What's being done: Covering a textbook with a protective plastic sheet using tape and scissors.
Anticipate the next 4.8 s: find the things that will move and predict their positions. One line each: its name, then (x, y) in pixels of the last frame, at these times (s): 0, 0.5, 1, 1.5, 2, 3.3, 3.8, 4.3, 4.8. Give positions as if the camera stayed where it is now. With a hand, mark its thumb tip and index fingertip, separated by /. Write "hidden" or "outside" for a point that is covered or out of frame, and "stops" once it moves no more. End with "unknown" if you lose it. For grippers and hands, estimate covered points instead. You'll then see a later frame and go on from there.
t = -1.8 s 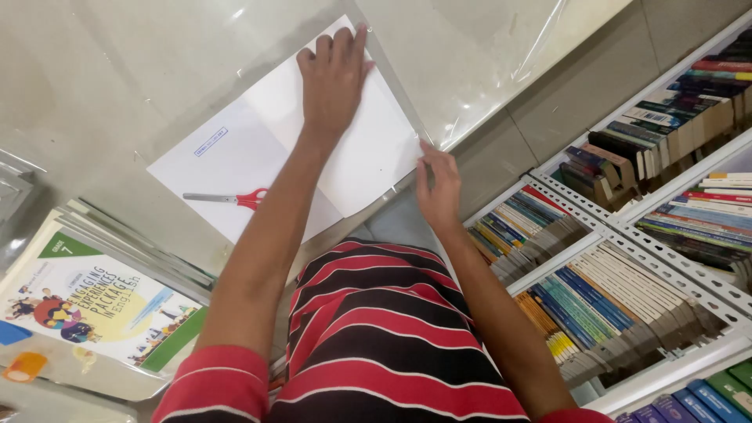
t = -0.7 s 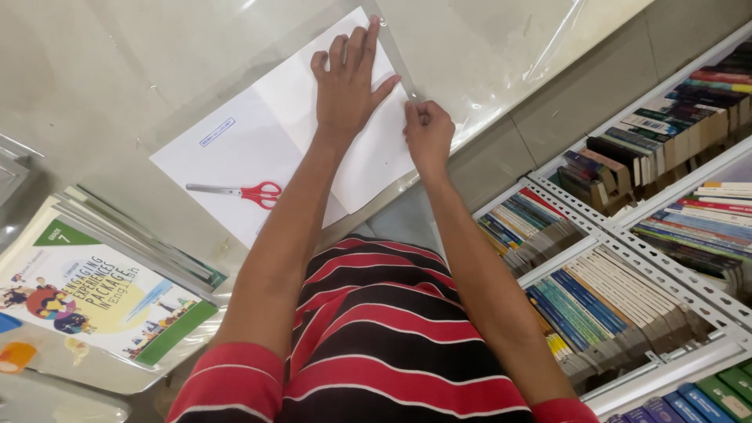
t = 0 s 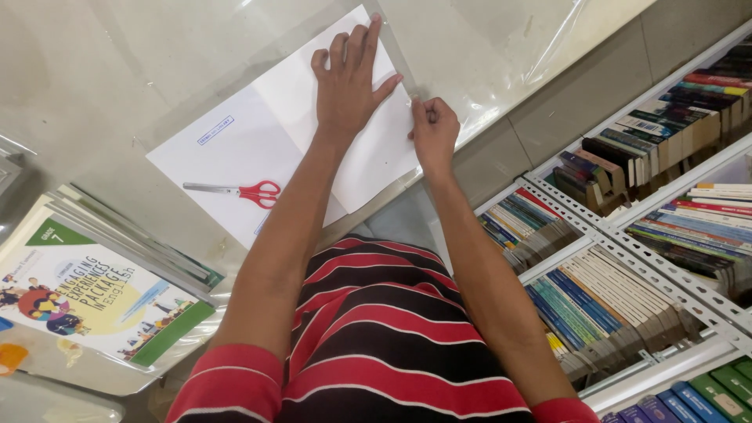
left hand: (401, 78)/(372, 19) (400, 78)/(371, 19) (399, 75)/(370, 17) (406, 119)/(369, 19) (401, 106)/(367, 18) (398, 77)/(371, 19) (396, 77)/(369, 16) (416, 105)/(372, 17) (401, 127)/(369, 16)
right hand: (415, 100)/(415, 117) (423, 100)/(419, 108) (412, 110)/(410, 123) (411, 106)/(407, 121) (408, 108)/(404, 120) (433, 109)/(428, 121) (409, 109)/(413, 123) (405, 111)/(409, 117) (400, 119)/(407, 114)

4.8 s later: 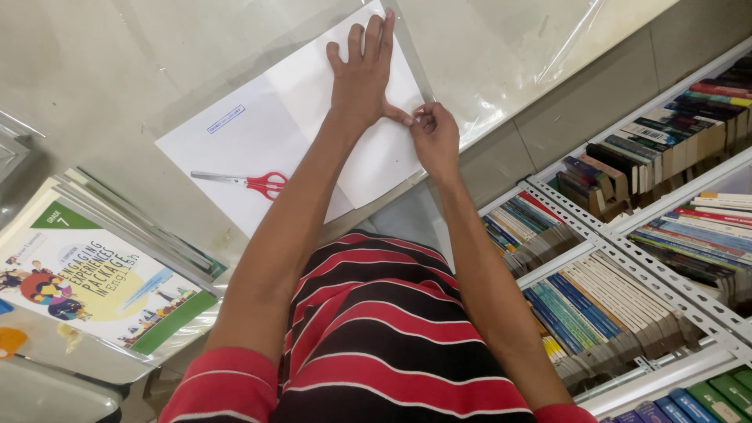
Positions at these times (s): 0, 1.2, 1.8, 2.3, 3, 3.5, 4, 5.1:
left hand: (410, 128)/(382, 16) (413, 104)/(384, 13) (406, 77)/(384, 14) (408, 78)/(385, 14) (407, 78)/(384, 14) (405, 80)/(385, 16) (407, 80)/(394, 19) (258, 260)/(231, 245)
right hand: (410, 120)/(416, 115) (409, 123)/(413, 117) (417, 114)/(414, 121) (422, 112)/(431, 115) (425, 120)/(429, 122) (425, 124)/(432, 134) (442, 165)/(464, 149) (370, 245)/(373, 238)

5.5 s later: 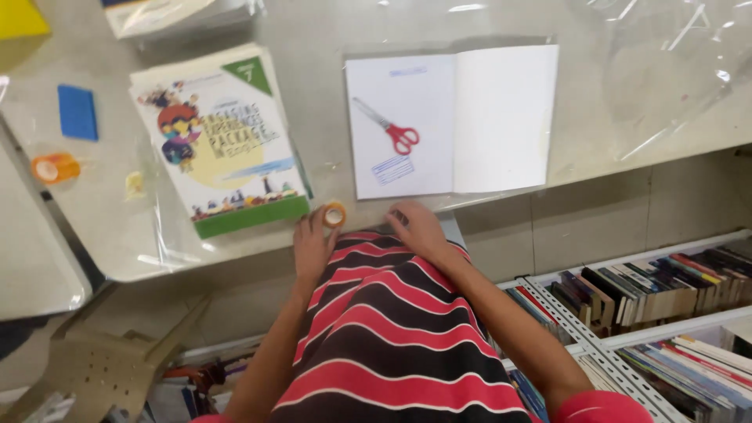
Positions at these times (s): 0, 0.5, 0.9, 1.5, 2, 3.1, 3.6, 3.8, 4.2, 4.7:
small orange tape roll: (335, 215) (336, 209) (339, 228) (383, 230) (398, 230) (425, 229) (425, 228) (428, 229) (436, 227) (380, 185)
left hand: (337, 230)/(322, 207) (326, 217)/(325, 210) (320, 219)/(323, 205) (366, 225)/(373, 208) (375, 214)/(377, 213) (390, 219)/(392, 216) (381, 210)/(389, 207) (366, 201)/(379, 196) (403, 224)/(416, 209) (368, 188)/(365, 187)
right hand: (389, 218)/(392, 215) (344, 228)/(335, 216) (351, 240)/(340, 230) (389, 248)/(385, 235) (396, 245)/(397, 239) (402, 225)/(396, 224) (401, 226)/(394, 229) (405, 229)/(398, 232) (413, 223)/(404, 221) (389, 165)/(391, 160)

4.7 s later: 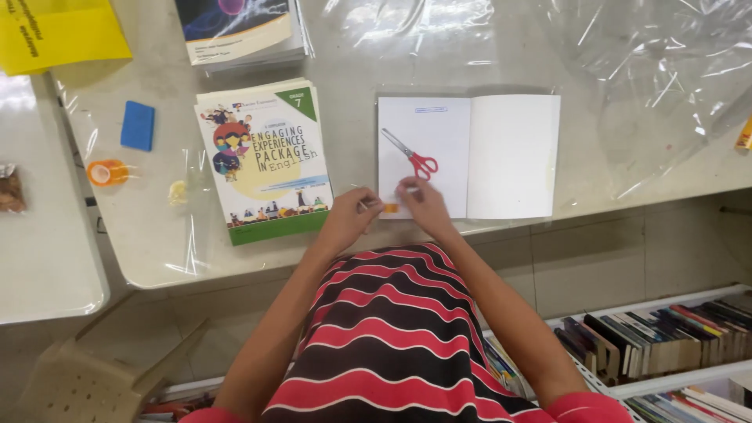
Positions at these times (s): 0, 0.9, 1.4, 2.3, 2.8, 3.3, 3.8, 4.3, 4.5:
red-handled scissors: (412, 156) (423, 175) (402, 201) (433, 211) (427, 221) (443, 213) (430, 189) stops
small orange tape roll: (390, 208) (374, 200) (381, 187) (341, 180) (341, 180) (338, 178) (392, 186) (399, 225) (396, 222)
left hand: (382, 208)/(378, 207) (376, 197)/(376, 191) (377, 201)/(380, 195) (351, 236)/(354, 231) (346, 250)/(351, 221) (345, 197)/(339, 183) (378, 200)/(385, 189) (383, 236)/(393, 226) (386, 238)/(389, 224)
right hand: (400, 190)/(401, 187) (426, 194)/(438, 189) (414, 223)/(425, 201) (443, 226)/(449, 223) (438, 234)/(443, 232) (447, 230)/(450, 226) (431, 203)/(430, 192) (412, 210)/(408, 208) (417, 201)/(415, 203)

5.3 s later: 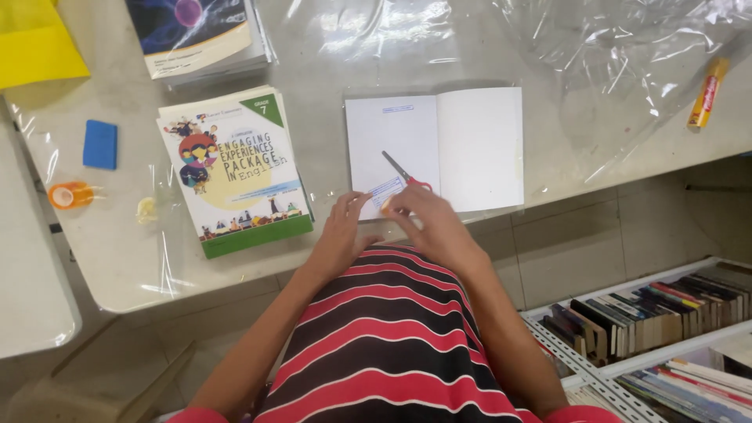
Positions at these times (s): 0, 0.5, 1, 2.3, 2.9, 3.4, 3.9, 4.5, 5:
white textbook in clear plastic cover: (438, 154) (438, 154) (438, 154) (438, 154) (438, 154) (438, 154) (438, 154) (433, 137) (442, 131)
red-handled scissors: (409, 180) (409, 180) (409, 177) (410, 171) (406, 155) stops
small orange tape roll: (387, 207) (383, 185) (379, 164) hidden hidden (376, 180) (376, 180) hidden hidden
left hand: (379, 238)/(369, 196) (382, 204)/(385, 196) (386, 194)/(386, 186) (403, 182)/(400, 174) (450, 166)/(447, 160) (499, 122)/(494, 120) (510, 99)/(504, 95) (501, 97)/(497, 95) (512, 94)/(506, 91)
right hand: (391, 216)/(390, 210) (409, 200)/(413, 177) (419, 196)/(426, 192) (418, 185)/(423, 184) (442, 189)/(436, 183) (492, 152)/(488, 152) (506, 130)/(505, 132) (497, 129)/(498, 134) (508, 126)/(516, 128)

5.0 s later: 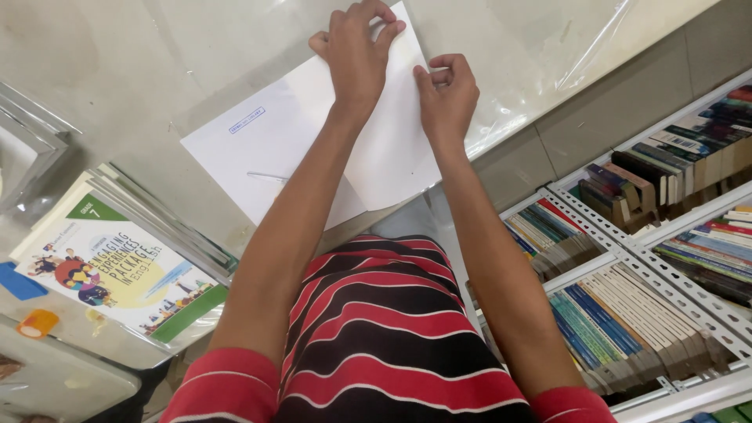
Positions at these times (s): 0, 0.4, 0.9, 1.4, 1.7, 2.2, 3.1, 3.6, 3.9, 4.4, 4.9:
white textbook in clear plastic cover: (322, 122) (323, 122) (323, 121) (319, 123) (323, 123) (325, 145) (290, 161) (272, 174) (284, 185) (291, 181) (271, 188)
red-handled scissors: (281, 179) (281, 179) (281, 179) (281, 179) (281, 179) (281, 179) (281, 179) (281, 179) (281, 179) (310, 169) (217, 199)
left hand: (401, 23)/(390, 24) (402, 21)/(392, 18) (399, 18)/(381, 4) (399, 20)/(375, 7) (403, 22)/(380, 3) (370, 36)/outside (267, 189)/(265, 187) (284, 205)/(275, 182) (301, 200)/(298, 180) (302, 174)/(300, 160) (226, 209)/(218, 200)
right hand: (419, 68)/(432, 65) (422, 68)/(434, 71) (420, 72)/(448, 72) (421, 73)/(425, 77) (442, 111)/(447, 85) (442, 195)/(445, 189) (291, 266)/(280, 241) (340, 258)/(325, 240) (357, 258)/(350, 245) (367, 253)/(364, 239) (346, 262)/(329, 244)

